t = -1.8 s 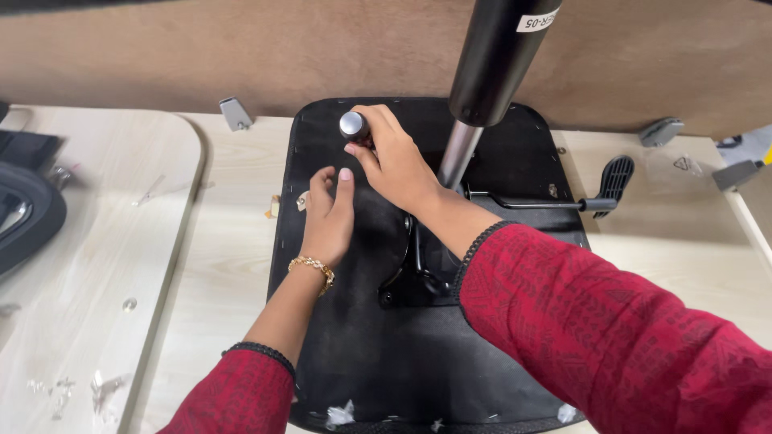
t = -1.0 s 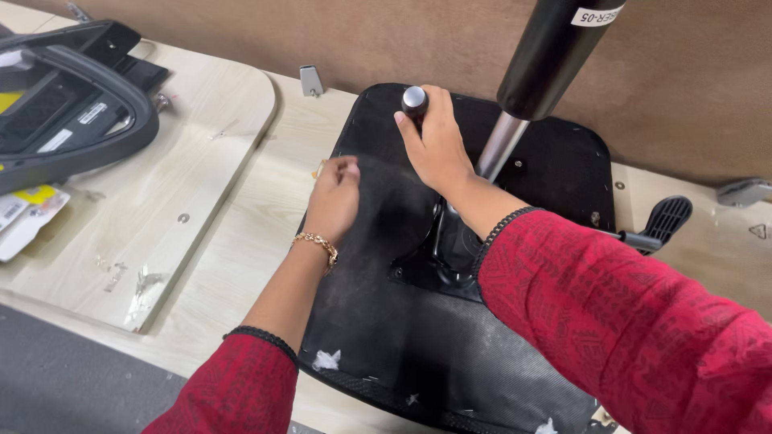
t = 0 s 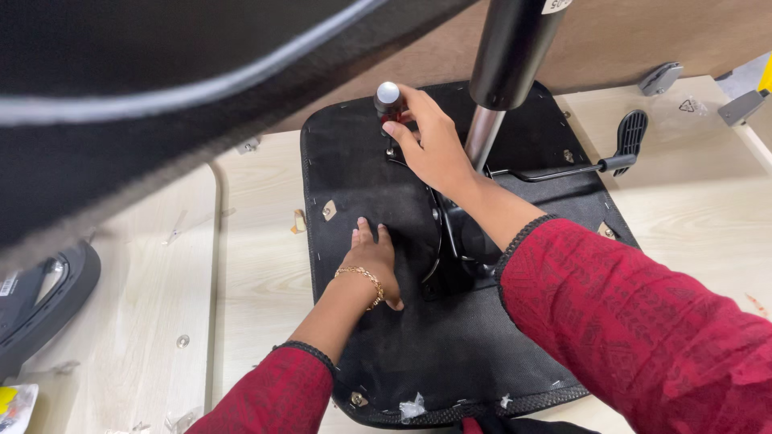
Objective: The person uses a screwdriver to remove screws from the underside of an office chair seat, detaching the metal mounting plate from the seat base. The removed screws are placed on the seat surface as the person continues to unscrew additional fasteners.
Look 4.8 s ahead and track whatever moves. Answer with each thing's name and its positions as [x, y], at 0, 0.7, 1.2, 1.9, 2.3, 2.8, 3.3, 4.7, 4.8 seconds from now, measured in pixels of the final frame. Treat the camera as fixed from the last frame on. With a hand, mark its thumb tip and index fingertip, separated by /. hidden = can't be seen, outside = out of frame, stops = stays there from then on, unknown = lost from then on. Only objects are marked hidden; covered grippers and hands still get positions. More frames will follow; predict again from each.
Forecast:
red and black screwdriver: [388, 113] [408, 108] [405, 115] [400, 99] [394, 99] [391, 95] [387, 94] [390, 110] [385, 111]
metal mounting screw: [390, 152] [410, 156] [408, 158] [406, 156] [401, 156] [403, 154] [402, 152] hidden hidden
left hand: [400, 310]/[378, 223] [415, 300]/[383, 221] [412, 286]/[380, 223] [393, 225]/[374, 202] [395, 195]/[381, 176] [381, 189]/[369, 165] [383, 185]/[373, 158] [388, 174]/[377, 136] [385, 175]/[378, 138]
right hand: [387, 127]/[387, 87] [393, 121]/[396, 98] [383, 130]/[389, 104] [385, 110]/[390, 84] [377, 108]/[382, 85] [374, 107]/[377, 89] [370, 108]/[371, 86] [372, 128]/[378, 92] [371, 125]/[372, 99]

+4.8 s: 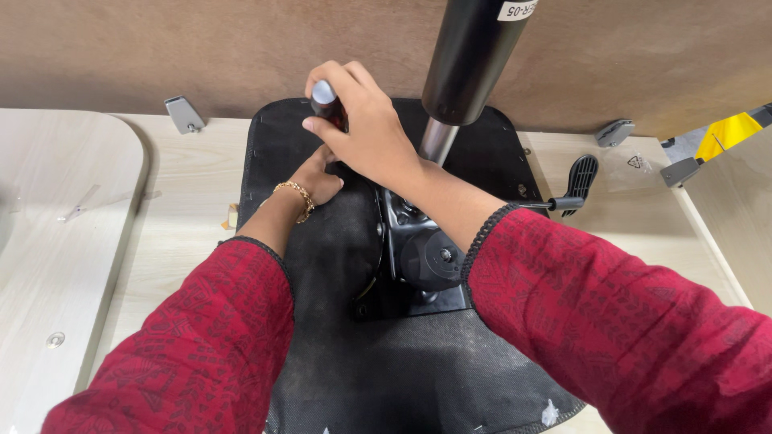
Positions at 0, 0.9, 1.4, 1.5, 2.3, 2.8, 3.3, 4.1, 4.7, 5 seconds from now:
red and black screwdriver: [328, 111] [321, 125] [336, 128] [332, 132] [319, 129] [328, 118] [330, 122] [331, 122] [324, 112] [332, 119]
left hand: [335, 184]/[337, 144] [347, 167]/[347, 146] [355, 166]/[348, 144] [355, 166]/[349, 143] [332, 177]/[334, 158] [319, 189]/[334, 155] [322, 187]/[332, 156] stops
right hand: [310, 123]/[313, 93] [298, 142]/[311, 99] [312, 140]/[323, 107] [311, 140]/[320, 108] [309, 144]/[308, 108] [316, 137]/[324, 101] [313, 140]/[314, 112] [324, 132]/[316, 102] [323, 129]/[324, 93] [334, 133]/[329, 103]

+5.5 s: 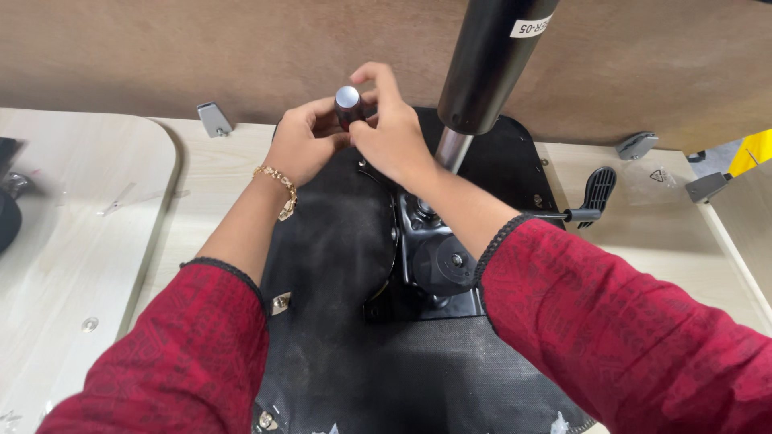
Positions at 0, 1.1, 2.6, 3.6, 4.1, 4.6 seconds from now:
red and black screwdriver: [351, 115] [346, 99] [356, 97] [384, 138] [388, 193] [394, 193]
metal mounting screw: [362, 163] [356, 162] [353, 162] [360, 164] [349, 155] [342, 148]
left hand: [355, 138]/[355, 104] [351, 124]/[345, 98] [352, 121]/[342, 79] [343, 166]/[347, 154] [360, 163]/[358, 158] [334, 130]/[326, 145]
right hand: [359, 126]/[359, 84] [339, 108]/[344, 71] [345, 111]/[353, 73] [374, 156]/[376, 125] [385, 208]/[400, 174] [390, 205]/[406, 172]

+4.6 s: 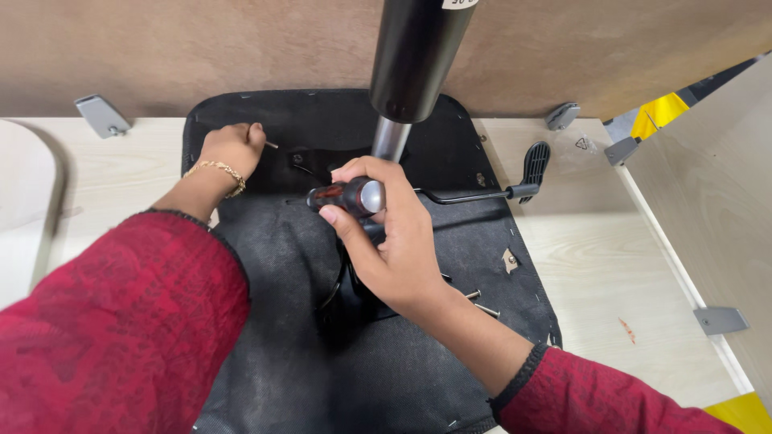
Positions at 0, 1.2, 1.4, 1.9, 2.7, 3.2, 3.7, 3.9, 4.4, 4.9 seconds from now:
red and black screwdriver: [332, 198] [479, 239] [544, 252] [651, 274] [640, 217] [618, 180] [555, 137] [536, 133] [526, 117] [491, 104]
metal mounting screw: [270, 145] [389, 326] [414, 364] hidden hidden [478, 300] stops
left hand: [261, 123]/[254, 139] [344, 333]/[345, 325] [406, 358]/[413, 343] [520, 332]/[542, 304] [548, 303]/[543, 285] [508, 248]/[506, 223] [502, 250]/[508, 216] [502, 247]/[506, 217] [502, 184]/[483, 172] [477, 144]/[469, 112]
right hand: [329, 212]/[343, 173] [562, 234]/[548, 225] [632, 253]/[616, 244] [742, 271]/[717, 264] [689, 216]/[685, 210] [635, 174]/[650, 162] [553, 137]/[573, 115] [530, 133]/[550, 113] [511, 119]/[540, 93] [485, 111]/[501, 68]

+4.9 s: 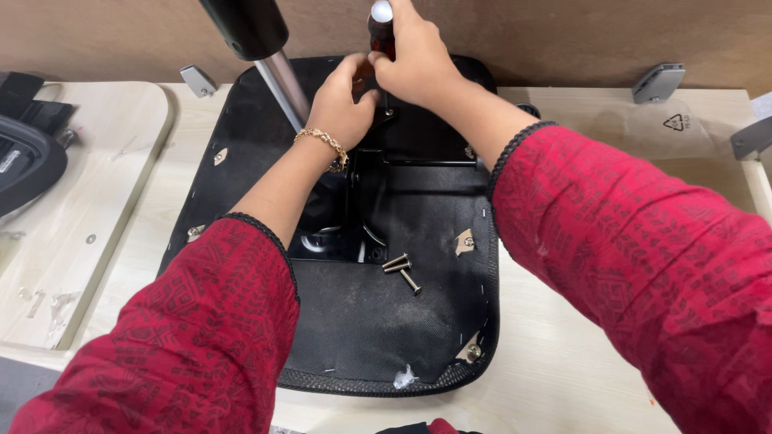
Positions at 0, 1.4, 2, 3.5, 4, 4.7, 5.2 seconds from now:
red and black screwdriver: [382, 46] [386, 41] [369, 44] [385, 64] [390, 63] [373, 56] [371, 54]
left hand: [376, 92]/[371, 57] [359, 141]/[369, 124] [362, 142]/[370, 123] [326, 110]/[342, 82] stops
right hand: [377, 54]/[384, 4] [367, 38]/[380, 14] [356, 65]/[364, 25] [375, 70]/[383, 44] [380, 68]/[386, 44] [378, 65]/[359, 39] [371, 70]/[356, 35]

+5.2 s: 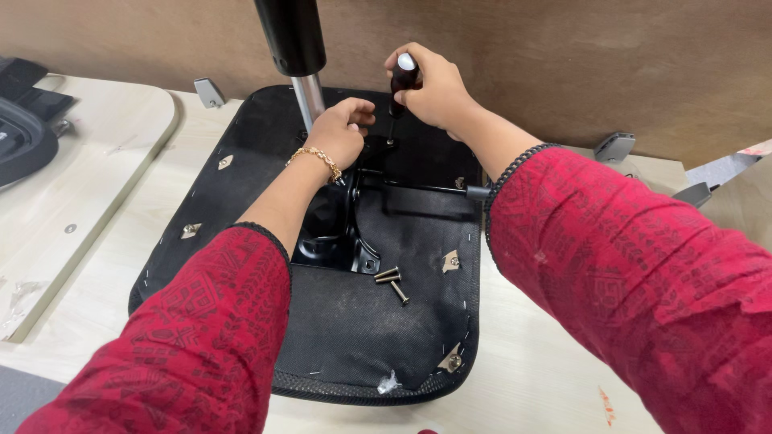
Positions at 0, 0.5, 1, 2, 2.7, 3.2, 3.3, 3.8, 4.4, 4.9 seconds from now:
left hand: [354, 126]/[371, 108] [354, 129]/[372, 110] [356, 129]/[373, 111] [356, 129]/[371, 109] [355, 128]/[371, 106] [355, 127]/[371, 108] [355, 127]/[371, 108] [361, 131]/[377, 110] [365, 134]/[380, 108] [367, 132]/[380, 93]
right hand: [398, 100]/[390, 69] [396, 94]/[404, 62] [390, 105]/[397, 80] [396, 90]/[409, 77] [384, 95]/[396, 73] [401, 103]/[405, 74] [387, 100]/[400, 73] [394, 99]/[399, 71] [386, 99]/[393, 70] [384, 102]/[397, 75]

